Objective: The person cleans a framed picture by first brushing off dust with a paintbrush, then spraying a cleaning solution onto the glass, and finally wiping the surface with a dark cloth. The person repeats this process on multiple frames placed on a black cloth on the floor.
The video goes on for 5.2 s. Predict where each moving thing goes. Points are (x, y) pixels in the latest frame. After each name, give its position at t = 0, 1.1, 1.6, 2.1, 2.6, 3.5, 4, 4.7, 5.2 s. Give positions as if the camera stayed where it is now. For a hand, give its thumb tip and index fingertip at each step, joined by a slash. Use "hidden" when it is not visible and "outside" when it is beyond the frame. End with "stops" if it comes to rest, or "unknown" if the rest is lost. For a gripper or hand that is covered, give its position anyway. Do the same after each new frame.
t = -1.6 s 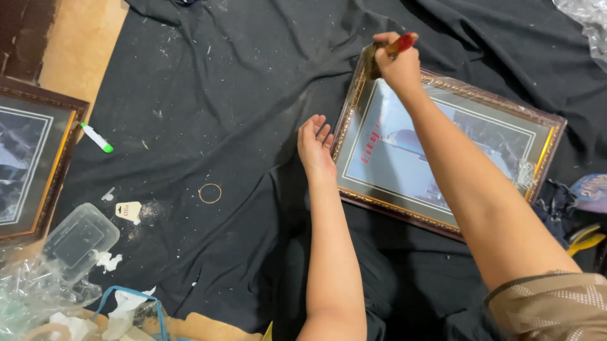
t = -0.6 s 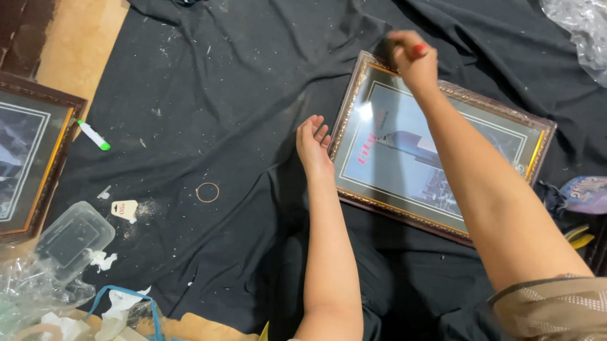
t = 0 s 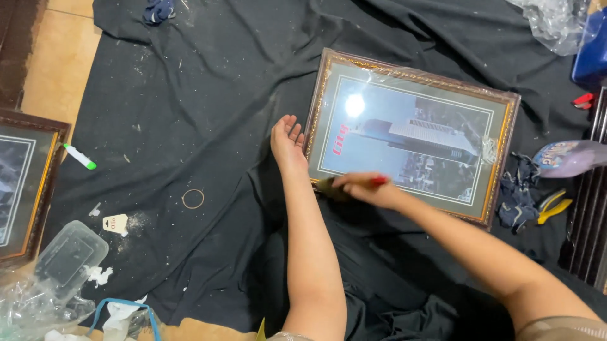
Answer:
wooden paintbrush with red-tipped handle: (349, 185) (397, 185) (455, 75) (418, 207) (493, 88) (508, 146) (498, 133) (408, 204) (316, 168)
left hand: (281, 121)/(287, 117) (291, 122)/(298, 120) (294, 120)/(300, 117) (292, 123)/(298, 121) (298, 123)/(304, 124) (308, 128)/(308, 129) (306, 132)/(306, 132) (269, 147)/(273, 143) (268, 162)/(271, 155)
right hand: (345, 186)/(333, 183) (393, 186)/(381, 185) (447, 77)/(439, 71) (409, 215)/(401, 203) (486, 81)/(492, 74) (499, 142)/(496, 135) (490, 134)/(496, 119) (404, 216)/(416, 204) (307, 173)/(314, 159)

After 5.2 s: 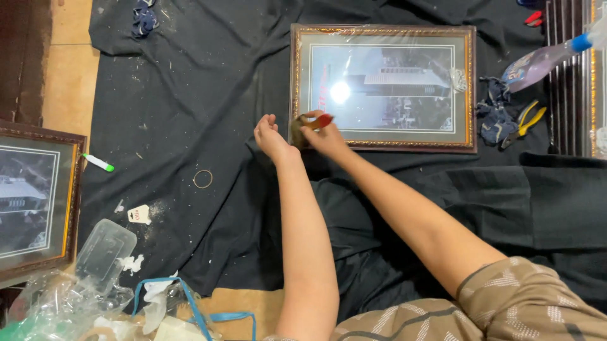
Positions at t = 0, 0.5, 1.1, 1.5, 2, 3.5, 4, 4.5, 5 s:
wooden paintbrush with red-tipped handle: (310, 126) (486, 107) (412, 132) (393, 135) (258, 110) (253, 126) stops
clear spray bottle with blue nozzle: (546, 61) (546, 61) (546, 61) (546, 61) (546, 61) (440, 149) (429, 153) (533, 72) (533, 67)
left hand: (265, 121)/(266, 116) (276, 119)/(276, 119) (283, 133)/(280, 133) (396, 155)/(387, 151) (263, 119)/(262, 121) (296, 133)/(292, 131) (298, 132)/(293, 131) (347, 145)/(299, 127) (346, 148)/(303, 122)
right hand: (302, 128)/(306, 114) (483, 111)/(492, 108) (406, 133)/(404, 116) (392, 138)/(383, 124) (459, 107)/(467, 99) (421, 109)/(424, 121) (399, 116)/(403, 116) (555, 40)/(576, 33) (553, 44)/(590, 36)

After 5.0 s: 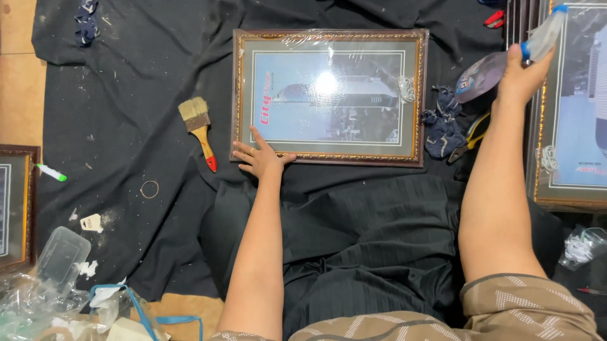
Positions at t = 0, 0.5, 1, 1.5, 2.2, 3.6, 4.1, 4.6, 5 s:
dark blue patterned rag: (443, 123) (443, 123) (440, 110) (379, 122) (260, 131) (223, 147) (225, 154) (241, 156) (386, 153)
left hand: (295, 156)/(248, 129) (295, 155)/(248, 130) (294, 157)/(251, 130) (270, 147)/(240, 127) (228, 105)/(229, 105) (193, 103)/(198, 101) (204, 97)/(209, 94) (219, 101)/(221, 101) (234, 109)/(231, 112)
right hand: (517, 44)/(557, 36) (508, 57)/(525, 53) (425, 129)/(438, 110) (407, 108)/(404, 97) (273, 113)/(272, 103) (247, 155)/(230, 148) (270, 163)/(255, 158) (275, 164)/(261, 157) (400, 154)/(408, 139)

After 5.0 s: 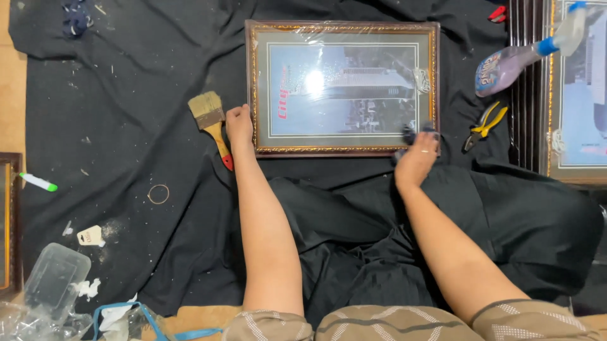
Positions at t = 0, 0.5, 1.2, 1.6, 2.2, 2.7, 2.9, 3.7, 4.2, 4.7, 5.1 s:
dark blue patterned rag: (416, 141) (430, 138) (265, 115) (358, 92) (330, 93) (278, 78) (360, 61) (250, 59) (367, 33) (382, 28) (248, 18)
left hand: (248, 103)/(242, 108) (238, 95)/(236, 97) (230, 91)/(231, 93) (236, 95)/(234, 95) (238, 90)/(238, 90) (237, 92)/(236, 93) (238, 90)/(237, 93) (240, 85)/(241, 87) (239, 87)/(243, 89) (248, 89)/(248, 91) (252, 93)/(249, 93)
right hand: (414, 145)/(423, 129) (415, 146)/(430, 133) (249, 121)/(236, 112) (362, 97)/(353, 84) (325, 96)/(315, 82) (284, 80)/(269, 68) (368, 64)/(359, 53) (243, 65)/(234, 52) (366, 27)/(372, 35) (372, 24)/(373, 35) (242, 26)/(242, 30)

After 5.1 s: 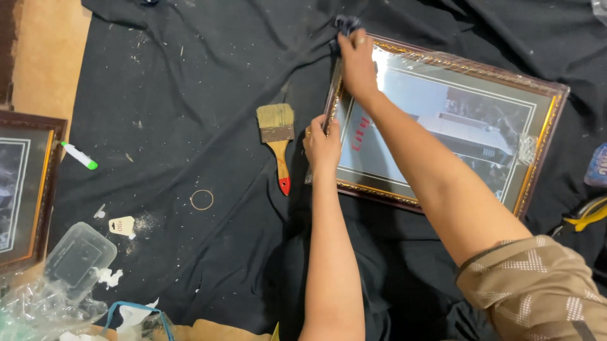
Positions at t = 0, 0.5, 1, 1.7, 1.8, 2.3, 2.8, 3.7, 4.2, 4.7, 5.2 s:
dark blue patterned rag: (349, 33) (340, 100) (344, 69) (357, 103) (376, 107) (412, 123) (400, 132) (370, 134) (404, 158) (467, 206) (451, 229)
left hand: (332, 122)/(325, 117) (331, 119)/(317, 116) (297, 117)/(295, 114) (294, 117)/(294, 113) (297, 117)/(296, 113) (357, 128)/(356, 122) (326, 116)/(325, 113) (317, 113)/(318, 108) (408, 156)/(399, 120) (452, 195)/(445, 163) (417, 195)/(414, 183)
right hand: (340, 41)/(337, 44) (338, 116)/(323, 98) (340, 80)/(334, 65) (358, 102)/(347, 94) (381, 81)/(375, 76) (439, 133)/(438, 114) (385, 133)/(372, 114) (377, 127)/(373, 119) (421, 155)/(421, 151) (500, 185)/(495, 183) (501, 219)/(512, 206)

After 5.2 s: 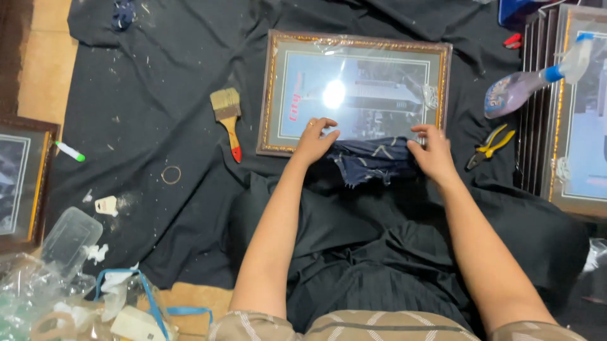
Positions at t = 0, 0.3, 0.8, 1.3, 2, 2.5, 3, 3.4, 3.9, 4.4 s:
dark blue patterned rag: (372, 159) (371, 160) (370, 159) (370, 154) (393, 95) (367, 143) (368, 143) (366, 145) (407, 148) (408, 114)
left hand: (338, 134)/(336, 127) (349, 153)/(349, 149) (348, 155)/(345, 139) (342, 126)/(342, 127) (316, 100)/(319, 107) (315, 142)/(313, 140) (379, 175)/(369, 134) (358, 148)/(351, 125) (399, 134)/(408, 117) (384, 115)/(393, 103)
right hand: (409, 143)/(414, 130) (381, 164)/(383, 160) (394, 153)/(392, 134) (398, 128)/(397, 126) (457, 115)/(454, 108) (420, 138)/(427, 134) (390, 156)/(390, 149) (379, 160)/(378, 152) (429, 122)/(435, 87) (417, 120)/(420, 111)

